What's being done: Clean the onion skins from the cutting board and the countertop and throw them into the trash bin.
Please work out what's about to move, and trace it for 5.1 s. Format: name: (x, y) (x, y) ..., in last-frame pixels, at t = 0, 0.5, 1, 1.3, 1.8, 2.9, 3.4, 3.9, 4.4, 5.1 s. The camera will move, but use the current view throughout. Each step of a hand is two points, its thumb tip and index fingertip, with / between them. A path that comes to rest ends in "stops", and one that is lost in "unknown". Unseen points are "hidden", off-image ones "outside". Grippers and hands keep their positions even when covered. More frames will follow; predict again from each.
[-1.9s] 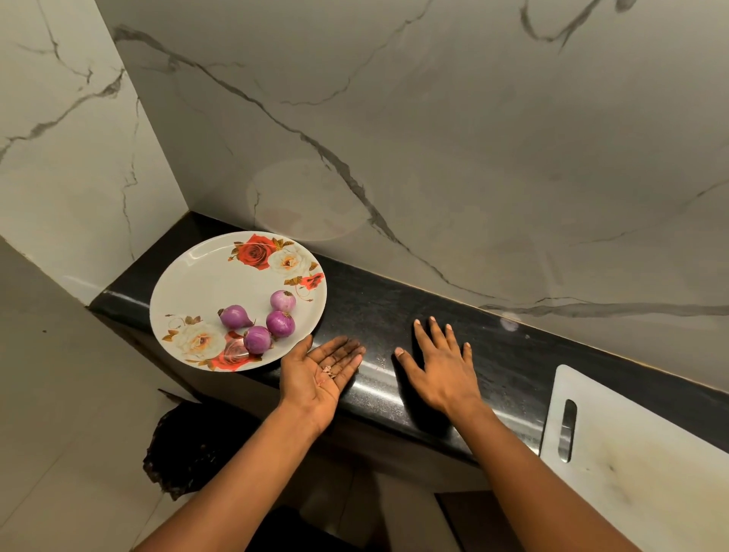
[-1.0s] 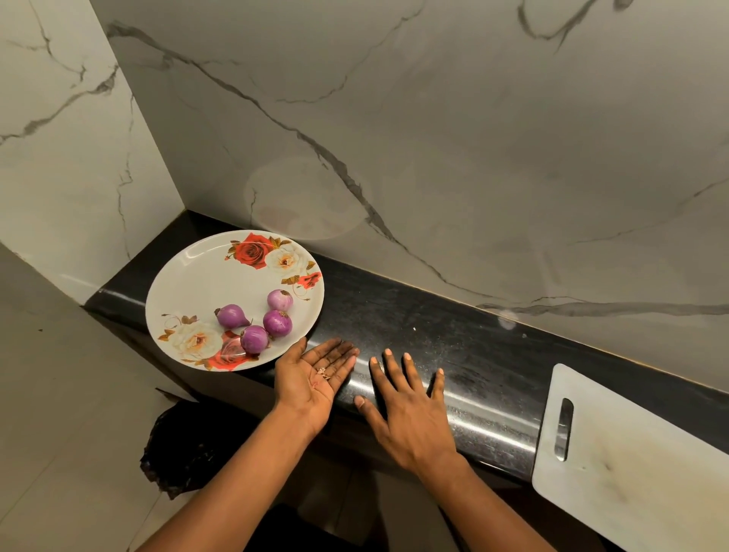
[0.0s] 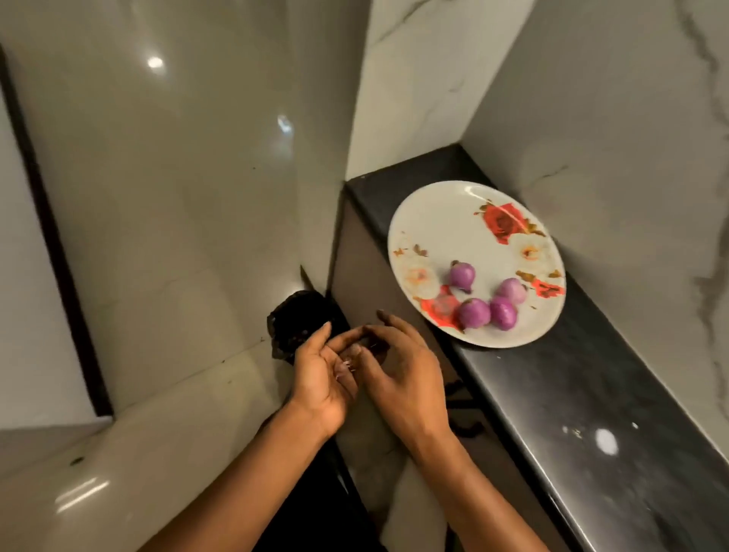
bits of onion skin: (346, 365) (305, 333) (300, 327) hidden hidden hidden hidden hidden hidden hidden
white cutting board: outside outside outside outside outside outside outside outside outside (667, 497)
left hand: (332, 327)/(367, 334) (295, 314)/(308, 314) (282, 303)/(297, 304) (284, 300)/(298, 304) (316, 312)/(344, 310) outside outside outside (714, 498)/(692, 490) (585, 409)/(581, 399)
right hand: (361, 351)/(362, 329) (310, 325)/(300, 321) (307, 317)/(302, 315) (296, 312)/(298, 308) (375, 347)/(356, 332) outside outside outside outside outside

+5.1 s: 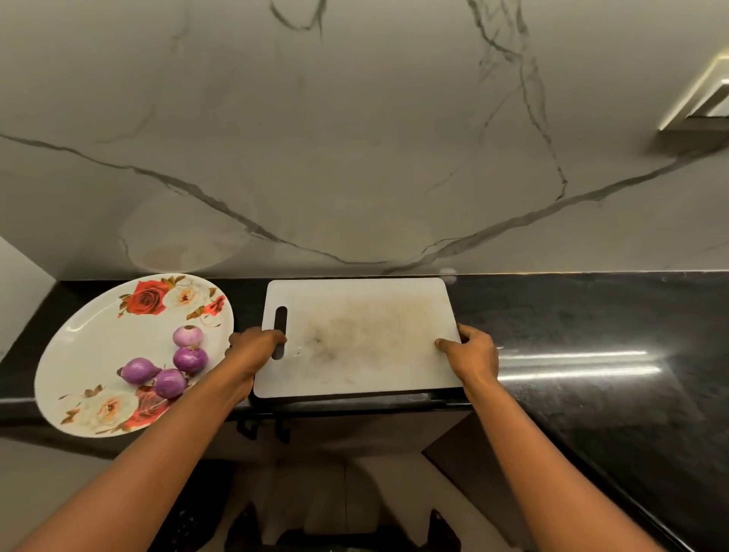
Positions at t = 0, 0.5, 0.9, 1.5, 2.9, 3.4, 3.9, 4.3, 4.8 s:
peeled purple onion with pointed tip: (138, 371) (138, 371) (138, 371) (138, 371) (294, 308) (318, 318) stops
peeled purple onion: (170, 384) (170, 384) (170, 384) (170, 384) (337, 309) (341, 316) stops
left hand: (281, 350)/(274, 348) (290, 345)/(260, 335) (259, 319)/(239, 304) (104, 390)/(95, 366) (301, 314)/(295, 289) (323, 325)/(316, 299) (312, 326)/(298, 291) (208, 323)/(199, 303) (189, 336)/(181, 316)
right hand: (440, 341)/(447, 332) (434, 342)/(451, 332) (353, 322)/(367, 291) (150, 383)/(146, 355) (329, 315)/(335, 293) (334, 322)/(339, 301) (333, 315)/(343, 282) (235, 320)/(236, 294) (172, 370)/(192, 341)

